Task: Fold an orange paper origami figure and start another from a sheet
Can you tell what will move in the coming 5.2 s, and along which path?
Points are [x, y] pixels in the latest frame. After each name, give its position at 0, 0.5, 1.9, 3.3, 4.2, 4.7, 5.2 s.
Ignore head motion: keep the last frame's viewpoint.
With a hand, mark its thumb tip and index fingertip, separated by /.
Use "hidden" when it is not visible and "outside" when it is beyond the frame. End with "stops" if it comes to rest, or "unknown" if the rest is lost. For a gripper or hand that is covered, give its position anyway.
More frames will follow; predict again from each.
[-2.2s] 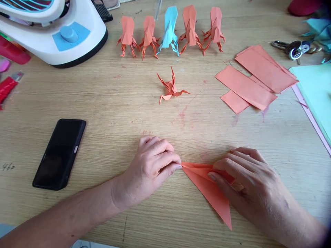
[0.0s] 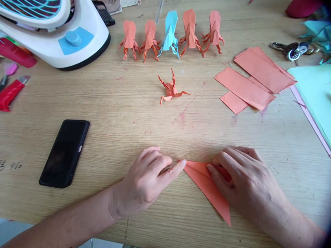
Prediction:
orange folded paper sheet: [208, 182] [208, 182] [210, 184] [209, 190] [216, 187] [218, 183] [217, 182]
left hand: [168, 169]/[186, 163] [170, 172]/[184, 162] [179, 183]/[191, 169] [178, 181]/[188, 163] [200, 209]/[209, 177] [202, 213]/[211, 178] [202, 215]/[214, 180]
right hand: [214, 164]/[220, 175] [215, 164]/[220, 176] [215, 163]/[223, 176] [216, 180]/[196, 172] [233, 194]/[224, 195] [239, 167]/[246, 176] [238, 162]/[246, 172]

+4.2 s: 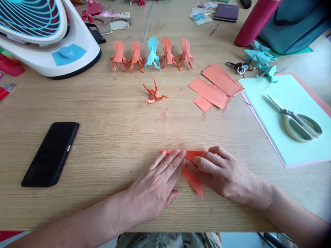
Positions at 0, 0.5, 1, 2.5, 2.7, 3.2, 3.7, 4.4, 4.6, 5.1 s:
orange folded paper sheet: [190, 169] [192, 166] [192, 166] [194, 166] [193, 166] [191, 164] [191, 165] [199, 164] [199, 162] [183, 147]
left hand: [180, 190]/[185, 162] [182, 194]/[187, 163] [182, 196]/[190, 164] [184, 195]/[190, 164] [182, 192]/[189, 162] [177, 157]/[181, 135] [163, 149]/[176, 125] [187, 180]/[203, 169] [188, 182]/[200, 168] [182, 176]/[191, 161]
right hand: [201, 170]/[197, 174] [206, 150]/[211, 156] [207, 148]/[212, 154] [212, 176]/[205, 175] [213, 177]/[206, 177] [211, 177]/[206, 178] [213, 177]/[208, 179] [216, 175]/[210, 177] [225, 171]/[215, 169] [217, 176]/[204, 169]

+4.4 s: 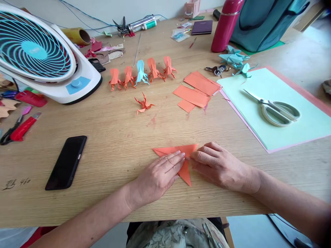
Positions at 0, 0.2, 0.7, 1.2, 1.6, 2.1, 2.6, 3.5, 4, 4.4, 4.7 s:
orange folded paper sheet: [184, 158] [184, 156] [169, 145] [172, 142] [172, 141] [173, 141] [173, 142] [173, 145] [170, 150] [169, 152] [168, 155]
left hand: [175, 173]/[187, 161] [176, 174]/[186, 161] [170, 170]/[177, 156] [155, 156]/[172, 157] [155, 158]/[172, 156] [156, 158]/[170, 157] [156, 158]/[174, 157] [161, 163]/[177, 159] [170, 174]/[177, 158] [172, 170]/[177, 156] [174, 160]/[169, 145]
right hand: [197, 165]/[194, 168] [205, 160]/[196, 160] [199, 165]/[187, 161] [187, 163]/[172, 158] [188, 164]/[171, 159] [179, 165]/[171, 159] [183, 170]/[175, 165] [193, 180]/[180, 170] [195, 173]/[188, 163] [200, 163]/[197, 150] [204, 159]/[198, 151]

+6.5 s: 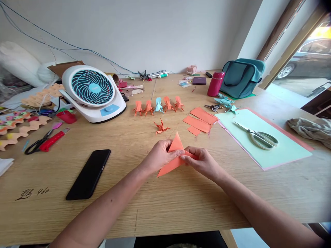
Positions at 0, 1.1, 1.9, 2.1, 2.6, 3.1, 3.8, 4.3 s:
orange folded paper sheet: [174, 156] [174, 171] [182, 149] [182, 147] [188, 139] [187, 141] [171, 173] [171, 173]
left hand: [186, 153]/[179, 154] [184, 151]/[177, 155] [182, 146]/[175, 156] [182, 149]/[171, 155] [171, 132]/[177, 136] [167, 131]/[174, 140] [174, 160]/[167, 158] [180, 172]/[175, 171]
right hand: [180, 156]/[185, 162] [177, 166]/[192, 171] [187, 146]/[192, 157] [186, 148]/[187, 154] [196, 138]/[193, 148] [196, 140]/[191, 149] [190, 173]/[184, 168] [189, 178]/[181, 175]

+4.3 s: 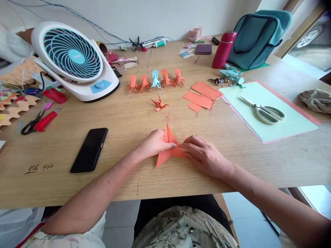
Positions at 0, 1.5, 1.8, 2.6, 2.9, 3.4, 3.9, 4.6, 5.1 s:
orange folded paper sheet: [169, 148] [168, 146] [169, 148] [171, 149] [171, 151] [182, 156] [177, 159] [176, 162] [177, 126]
left hand: [178, 146]/[173, 146] [174, 142]/[170, 149] [175, 144]/[175, 149] [176, 135]/[164, 150] [174, 139]/[176, 151] [175, 156]/[179, 157] [178, 157]/[175, 148] [177, 154]/[174, 157] [174, 127]/[168, 110]
right hand: [187, 152]/[179, 149] [183, 157]/[180, 156] [182, 157]/[182, 153] [182, 162]/[181, 164] [181, 164]/[178, 163] [196, 189]/[190, 190] [201, 158]/[194, 153] [189, 155]/[189, 155] [190, 128]/[193, 136]

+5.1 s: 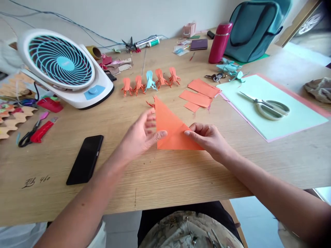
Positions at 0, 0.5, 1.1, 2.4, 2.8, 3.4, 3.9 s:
orange folded paper sheet: [172, 131] [168, 131] [171, 138] [162, 134] [162, 133] [172, 143] [173, 144]
left hand: [168, 132]/[162, 114] [172, 137]/[173, 137] [177, 143]/[175, 141] [165, 132]/[166, 135] [165, 131]/[164, 135] [175, 143]/[172, 143] [175, 144]/[174, 141]
right hand: [185, 132]/[190, 140] [179, 137]/[181, 142] [185, 128]/[185, 145] [177, 144]/[177, 152] [176, 148]/[181, 156] [178, 139]/[184, 152] [180, 140]/[186, 152]

